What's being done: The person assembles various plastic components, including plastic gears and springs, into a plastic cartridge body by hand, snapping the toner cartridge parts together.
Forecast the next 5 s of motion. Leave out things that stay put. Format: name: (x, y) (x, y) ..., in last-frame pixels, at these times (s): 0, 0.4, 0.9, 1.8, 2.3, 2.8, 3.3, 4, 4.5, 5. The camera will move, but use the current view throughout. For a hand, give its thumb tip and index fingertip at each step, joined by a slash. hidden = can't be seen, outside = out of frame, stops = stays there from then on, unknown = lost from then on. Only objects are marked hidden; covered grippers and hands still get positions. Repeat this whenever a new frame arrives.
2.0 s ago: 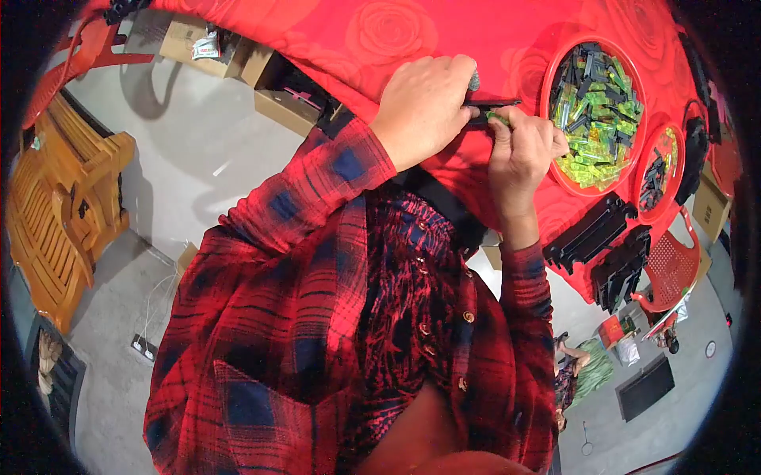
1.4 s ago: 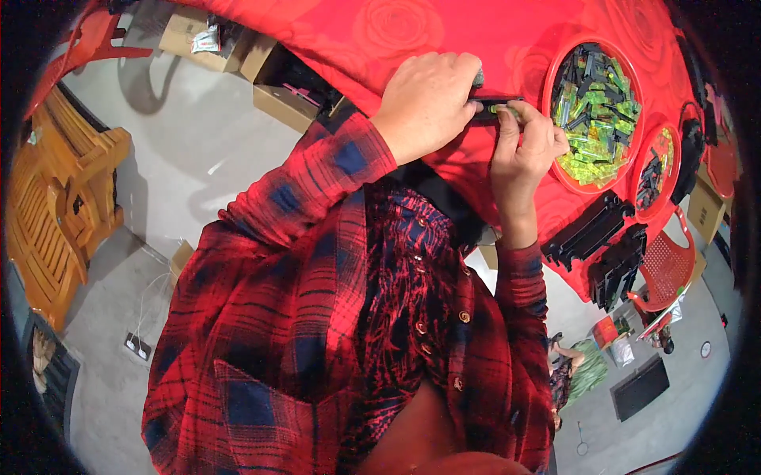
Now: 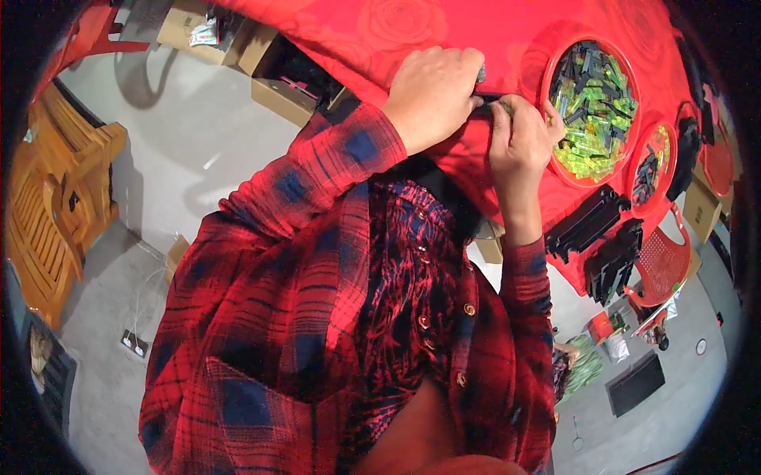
long black plastic cartridge body: (482, 106) (481, 104) (486, 111) (483, 110) (447, 98) (445, 94) (447, 95) (449, 92) (448, 93) (460, 96)
small yellow-green strip piece: (504, 107) (529, 109) (540, 136) (541, 139) (496, 108) (492, 108) (490, 106) (489, 101) (488, 100) (514, 111)
left hand: (476, 96)/(470, 73) (471, 93)/(471, 73) (447, 109)/(471, 107) (455, 98)/(482, 89) (440, 111)/(452, 71) (445, 112)/(443, 78) (446, 113)/(444, 79) (448, 110)/(444, 78) stops
right hand: (496, 106)/(504, 102) (530, 114)/(539, 110) (551, 143)/(553, 137) (556, 145)/(562, 135) (499, 111)/(508, 109) (493, 109)/(500, 107) (493, 107)/(499, 105) (494, 101)/(504, 104) (493, 97)/(502, 101) (523, 110)/(529, 111)

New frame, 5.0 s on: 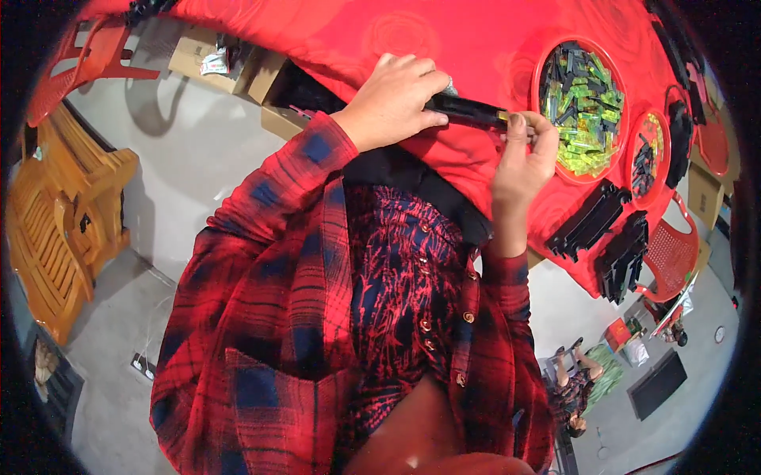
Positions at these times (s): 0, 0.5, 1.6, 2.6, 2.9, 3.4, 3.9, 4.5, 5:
long black plastic cartridge body: (453, 108) (461, 103) (461, 114) (463, 117) (464, 117) (467, 116) (480, 108) (467, 92) (488, 115)
small yellow-green strip piece: (504, 116) (496, 130) (484, 100) (485, 107) (486, 105) (484, 107) hidden hidden hidden
left hand: (441, 120)/(439, 90) (443, 76)/(481, 54) (464, 132)/(460, 97) (465, 137)/(456, 102) (466, 137)/(455, 104) (465, 135)/(458, 106) (467, 112)/(466, 95) (458, 96)/(450, 86) (479, 118)/(474, 122)
right hand: (512, 114)/(518, 114) (511, 131)/(510, 127) (491, 101)/(495, 94) (494, 107)/(497, 101) (490, 106)/(495, 100) (490, 105)/(494, 99) (570, 116)/(577, 109) (463, 120)/(479, 103) (462, 151)/(483, 116)

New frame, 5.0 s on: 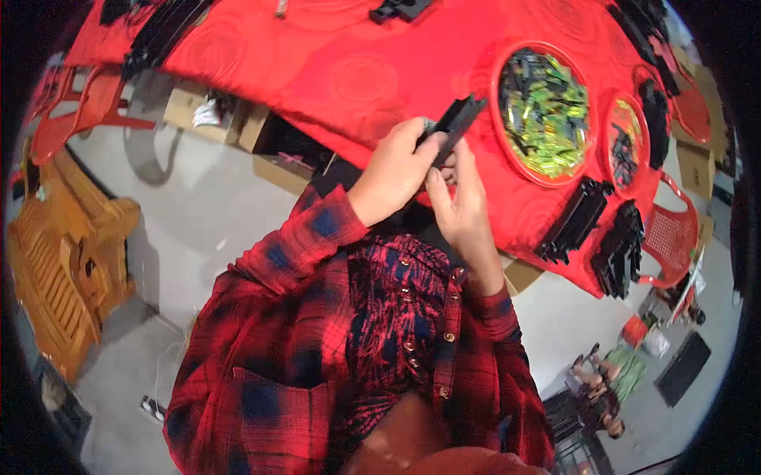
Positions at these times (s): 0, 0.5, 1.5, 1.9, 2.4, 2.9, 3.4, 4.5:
long black plastic cartridge body: (447, 135) (447, 137) (453, 141) (437, 130) (447, 146) (438, 151) (435, 154) (433, 168)
left hand: (439, 139)/(437, 144) (443, 147)/(439, 145) (451, 148)/(434, 153) (434, 131)/(424, 135) (424, 109)/(457, 137) (424, 114)/(461, 131) (432, 131)/(450, 138) (431, 146)/(443, 153)
right hand: (427, 174)/(443, 137) (413, 194)/(450, 142) (408, 195)/(439, 142) (410, 197)/(443, 138) (416, 200)/(462, 135) (433, 191)/(448, 150) (442, 175)/(462, 133) (434, 182)/(454, 146)

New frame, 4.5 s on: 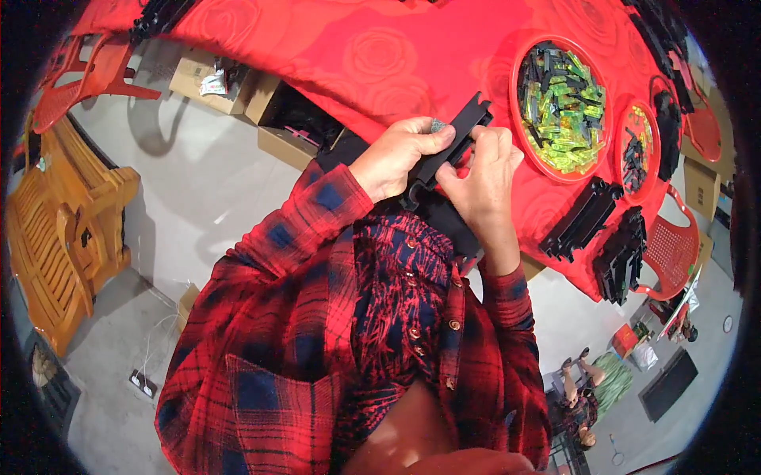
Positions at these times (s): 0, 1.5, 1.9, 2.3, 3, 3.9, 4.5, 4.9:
long black plastic cartridge body: (447, 150) (450, 98) (442, 116) (443, 127) (439, 142) (441, 145) (450, 115) (447, 163)
left hand: (447, 127)/(459, 136) (422, 69)/(467, 86) (420, 78)/(459, 103) (441, 95)/(468, 114) (449, 103)/(466, 125) (448, 106)/(466, 126) (424, 82)/(466, 92) (435, 122)/(448, 151)
right hand: (447, 164)/(471, 130) (462, 153)/(469, 149) (458, 157)/(462, 131) (445, 162)/(452, 115) (439, 163)/(452, 130) (439, 166)/(453, 132) (465, 151)/(473, 128) (507, 175)/(490, 159)

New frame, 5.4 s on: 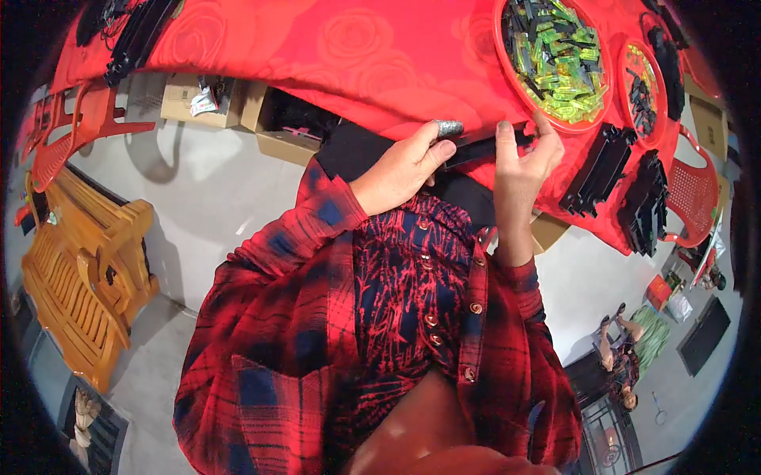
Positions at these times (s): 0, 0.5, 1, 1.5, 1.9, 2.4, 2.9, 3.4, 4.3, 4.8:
long black plastic cartridge body: (470, 152) (462, 124) (459, 126) (456, 123) (453, 122) (453, 115) (453, 112) (454, 109) (474, 122) (465, 111)
left hand: (451, 141)/(460, 131) (445, 139)/(443, 112) (448, 141)/(450, 111) (445, 129)/(454, 110) (435, 118)/(453, 112) (436, 118)/(452, 114) (437, 119)/(452, 113) (435, 119)/(449, 113) (446, 118)/(467, 127) (463, 125)/(451, 116)
right hand: (503, 125)/(536, 115) (461, 130)/(469, 115) (459, 136)/(462, 122) (455, 137)/(461, 123) (454, 165)/(470, 128) (453, 158)/(455, 121) (455, 150)/(457, 118) (450, 153)/(454, 116) (516, 95)/(518, 75) (495, 88)/(500, 63)

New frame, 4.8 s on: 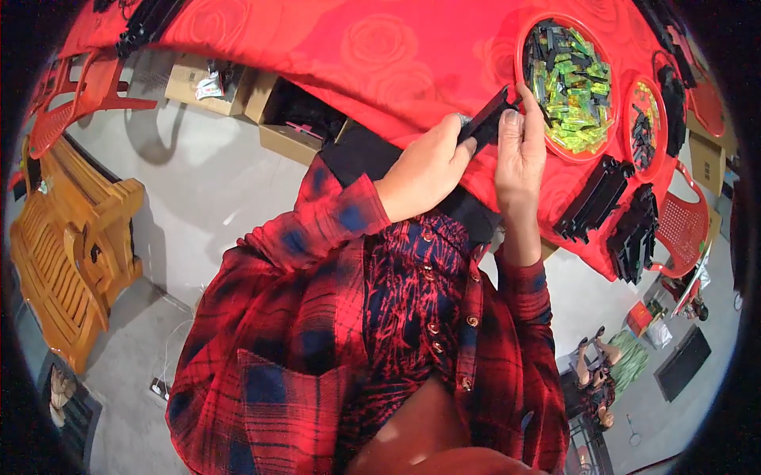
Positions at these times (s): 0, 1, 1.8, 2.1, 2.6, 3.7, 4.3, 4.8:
long black plastic cartridge body: (478, 131) (477, 137) (457, 138) stops
left hand: (474, 144)/(462, 133) (480, 139)/(468, 152) (449, 108)/(475, 126) (452, 110)/(474, 122) (454, 111)/(475, 125) (457, 118)/(468, 126) (453, 120)/(457, 120) (454, 121)/(458, 123)
right hand: (510, 112)/(517, 88) (506, 127)/(518, 105) (505, 129)/(506, 109) (477, 142)/(497, 108) (501, 141)/(502, 111) (456, 150)/(475, 115) stops

